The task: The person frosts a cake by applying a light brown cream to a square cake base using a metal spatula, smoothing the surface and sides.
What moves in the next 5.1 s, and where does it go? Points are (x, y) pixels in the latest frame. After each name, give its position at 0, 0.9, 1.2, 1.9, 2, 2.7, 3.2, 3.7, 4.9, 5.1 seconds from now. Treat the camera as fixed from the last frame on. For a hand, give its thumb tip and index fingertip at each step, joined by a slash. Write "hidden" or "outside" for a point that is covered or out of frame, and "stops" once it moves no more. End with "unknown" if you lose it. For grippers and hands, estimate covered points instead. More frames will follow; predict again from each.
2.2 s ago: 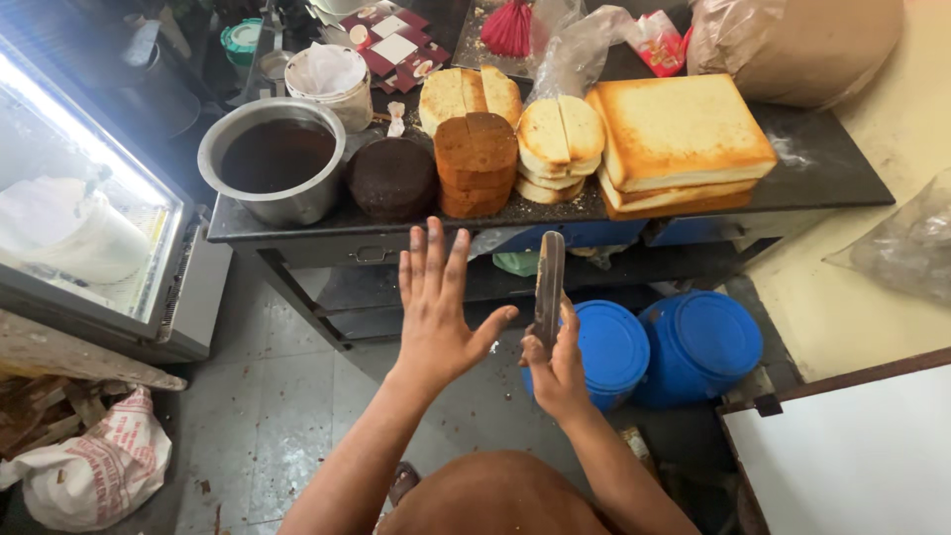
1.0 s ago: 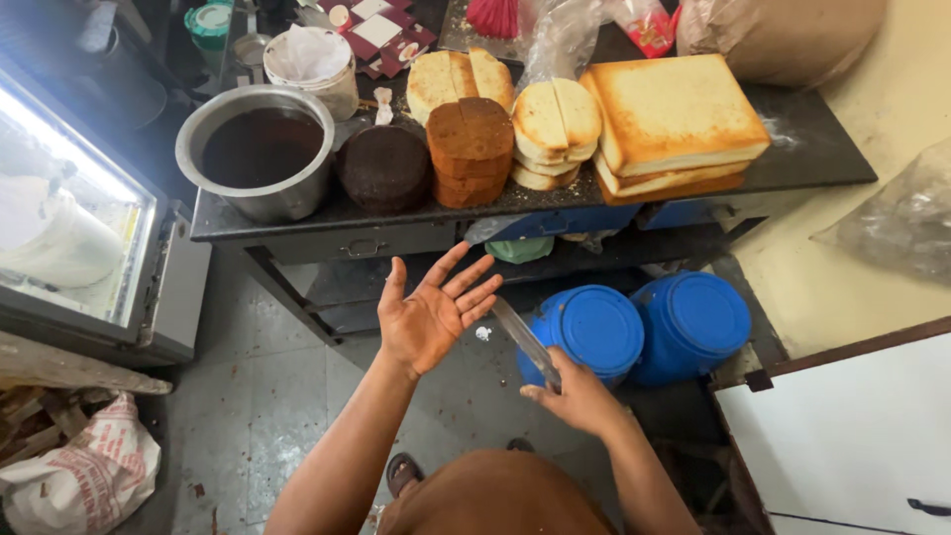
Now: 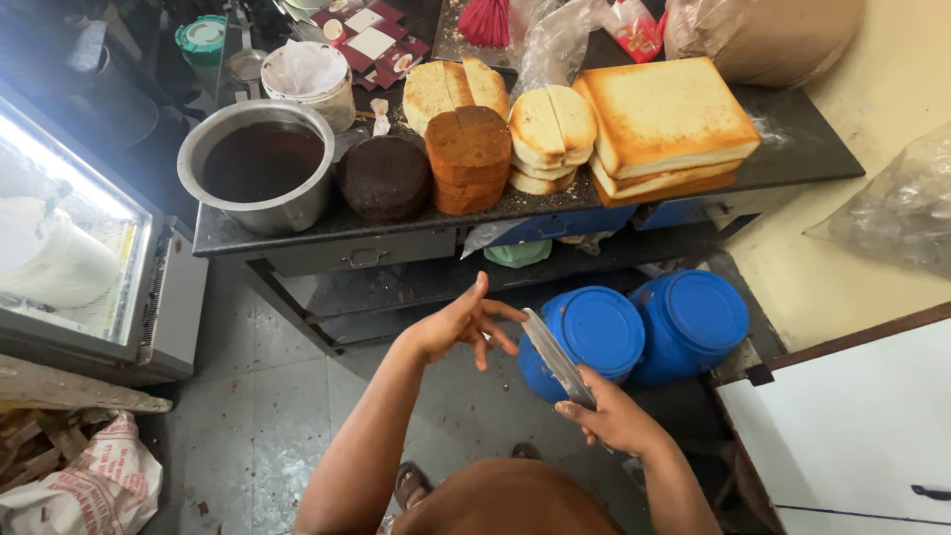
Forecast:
long metal spatula: (566, 373) (604, 351) (597, 351) (578, 361) (578, 360) (613, 349) (561, 364) (520, 405) (499, 336) (514, 319)
left hand: (481, 274)/(523, 320) (484, 347)/(485, 342) (497, 354)/(494, 354) (505, 366)/(498, 349) (508, 368)/(502, 351) (525, 381)/(522, 373) (435, 300)/(462, 293) (384, 333)/(406, 340) (433, 321)/(413, 310) (487, 298)/(453, 279)
right hand: (559, 406)/(562, 370) (571, 352)/(576, 329) (570, 349)/(580, 323) (557, 387)/(571, 350) (557, 386)/(572, 347) (586, 366)/(598, 334) (566, 330)/(537, 337) (520, 431)/(517, 394) (495, 358)/(479, 305) (522, 339)/(489, 308)

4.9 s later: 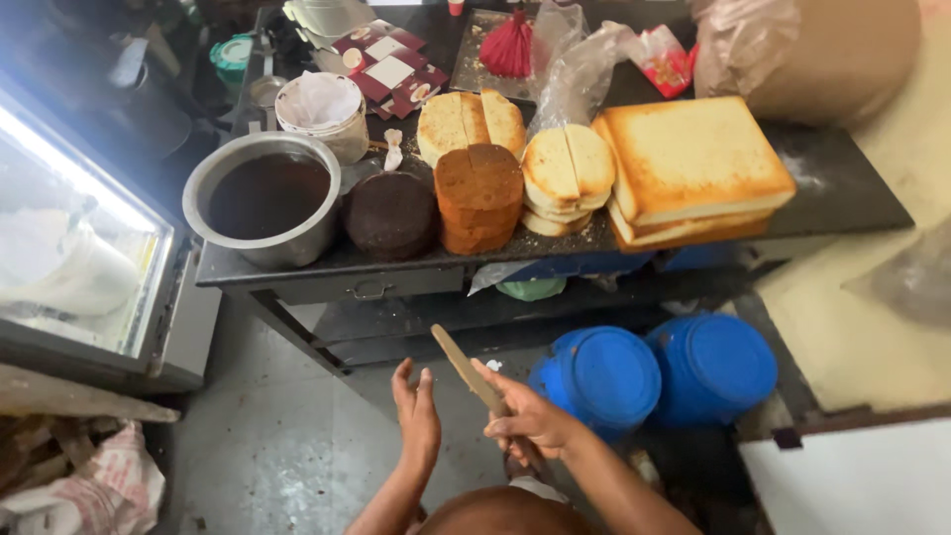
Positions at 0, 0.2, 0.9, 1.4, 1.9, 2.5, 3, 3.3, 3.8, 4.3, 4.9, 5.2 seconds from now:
long metal spatula: (495, 403) (512, 382) (532, 355) (463, 365) (442, 373) (446, 409) (417, 437) outside outside outside outside outside
left hand: (427, 376)/(409, 360) (486, 353)/(452, 330) (464, 375)/(451, 371) (363, 395)/(373, 381) (321, 399)/(356, 371) (415, 392)/(319, 366) (378, 439)/(292, 420) outside outside outside outside outside
right hand: (487, 431)/(476, 363) (518, 409)/(487, 367) (527, 380)/(503, 338) (463, 394)/(446, 343) (447, 401)/(432, 347) (461, 443)/(428, 392) (444, 470)/(405, 432) outside outside outside outside outside

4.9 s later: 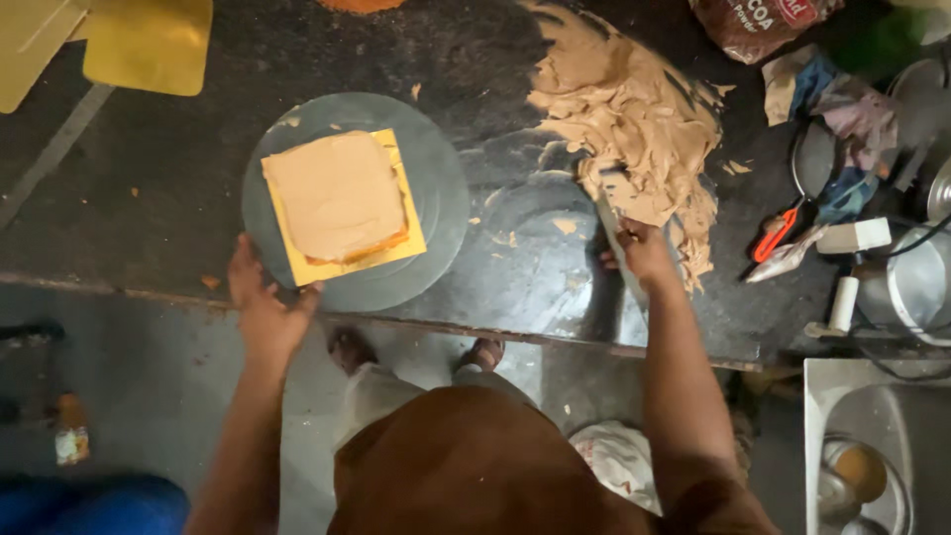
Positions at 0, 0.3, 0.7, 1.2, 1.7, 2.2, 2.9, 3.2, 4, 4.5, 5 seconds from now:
long metal spatula: (617, 245) (547, 265) (321, 236) (283, 178) (254, 108) (263, 152) (266, 200) (261, 123) (655, 232) (481, 266) (331, 257)
left hand: (315, 285)/(240, 239) (310, 281)/(225, 201) (307, 270)/(217, 184) (308, 266)/(226, 186) (316, 271)/(235, 191) (316, 268)/(241, 187) (300, 278)/(245, 175) (298, 281)/(248, 176) (304, 273)/(234, 175) (310, 273)/(246, 179) (294, 266)/(242, 162)
right hand: (617, 230)/(611, 228) (548, 264)/(538, 259) (335, 270)/(334, 240) (263, 185)/(251, 166) (240, 176)/(248, 167) (254, 200)/(262, 187) (254, 243)/(257, 229) (256, 159)/(252, 138) (643, 232)/(648, 215) (484, 287)/(476, 268) (320, 249)/(300, 228)

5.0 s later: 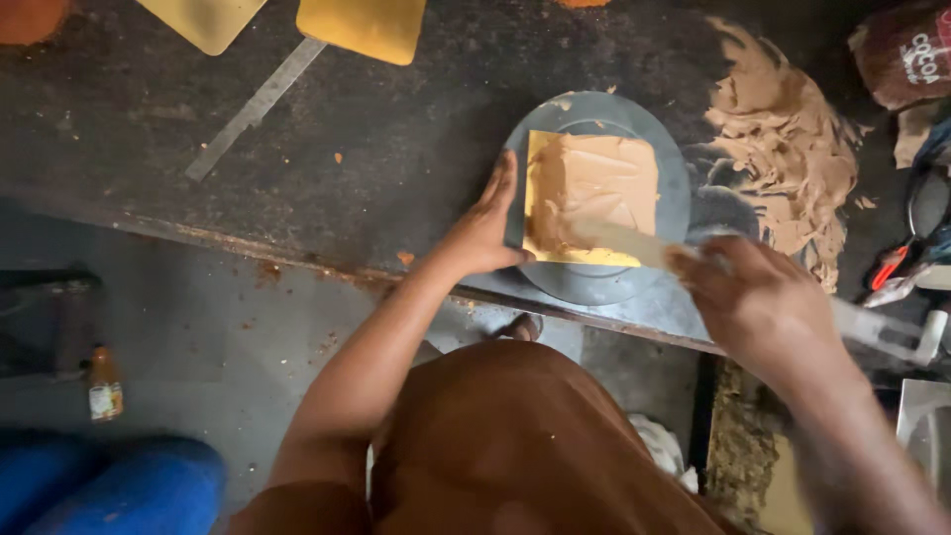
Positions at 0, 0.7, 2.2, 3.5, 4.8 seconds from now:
long metal spatula: (728, 278) (651, 136) (736, 70) (797, 269) (652, 224)
square frosted cake on gold board: (593, 196) (581, 197) (589, 194) (608, 183) (599, 173)
left hand: (531, 261)/(506, 155) (528, 262)/(506, 155) (513, 237)/(492, 136) (587, 269)/(561, 196) (554, 230)/(515, 150)
right hand: (701, 267)/(682, 245) (623, 180)/(610, 166) (689, 103)/(690, 77) (796, 260)/(800, 242) (650, 228)/(645, 207)

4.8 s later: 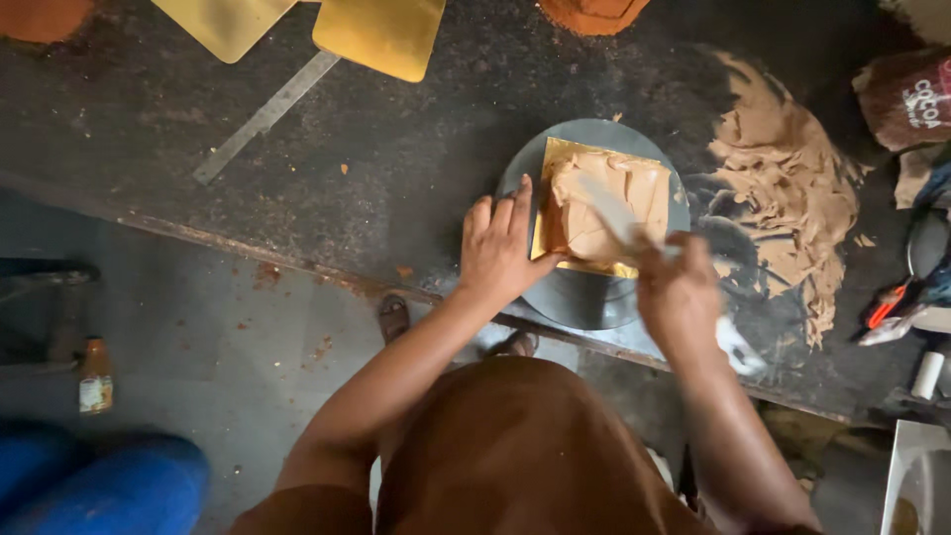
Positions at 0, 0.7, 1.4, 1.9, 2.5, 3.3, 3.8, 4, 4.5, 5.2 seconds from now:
long metal spatula: (654, 260) (641, 156) (636, 149) (654, 101) (651, 158) (656, 147) (662, 115) (662, 138) (660, 173) (691, 379)
left hand: (556, 259)/(522, 179) (556, 253)/(518, 201) (547, 253)/(519, 207) (543, 264)/(520, 209) (539, 263)/(524, 205) (533, 261)/(523, 204) (533, 263)/(522, 203) (534, 262)/(522, 203) (533, 255)/(525, 195) (581, 294)/(576, 242)
right hand: (651, 264)/(648, 243) (598, 198)/(597, 199) (606, 188)/(606, 189) (612, 148)/(612, 143) (622, 218)/(609, 202) (615, 179)/(599, 179) (630, 152)/(628, 146) (624, 175)/(622, 165) (639, 216)/(614, 194) (669, 380)/(691, 354)

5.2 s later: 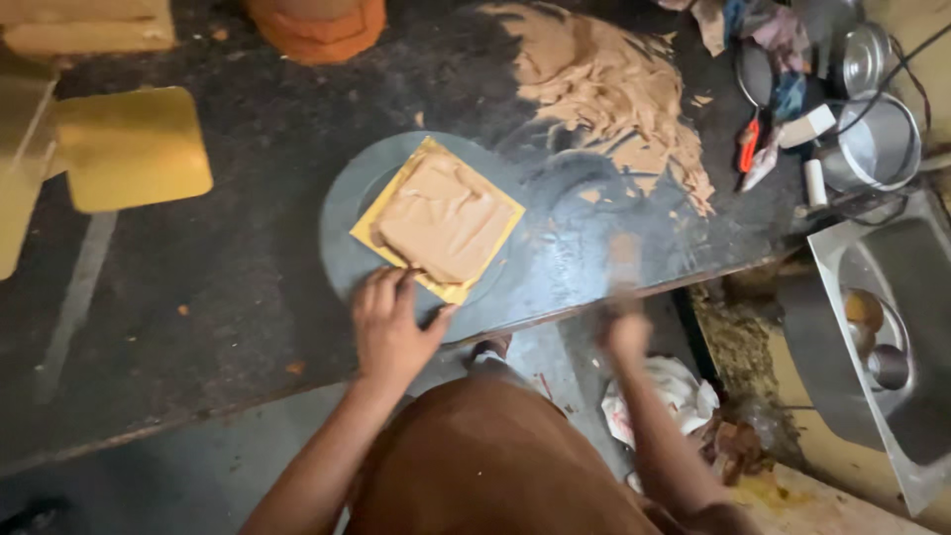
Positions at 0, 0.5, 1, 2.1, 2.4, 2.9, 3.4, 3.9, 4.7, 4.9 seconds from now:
long metal spatula: (624, 297) (621, 175) (644, 225) (619, 294) (625, 271) (593, 278) (530, 236) (438, 177) (441, 220) (444, 238)
left hand: (450, 306)/(417, 265) (353, 292)/(292, 285) (344, 301)/(313, 283) (453, 310)/(417, 269) (448, 302)/(414, 270) (449, 297)/(416, 275) (438, 296)/(387, 258) (430, 289)/(346, 230) (426, 287)/(353, 226) (420, 293)/(350, 226)
right hand: (607, 308)/(614, 275) (620, 180)/(625, 155) (646, 240)/(637, 225) (642, 317)/(642, 301) (636, 288)/(634, 268) (609, 295)/(590, 293) (531, 252)/(522, 245) (420, 210)/(425, 204) (442, 258)/(420, 249) (446, 263)/(436, 254)

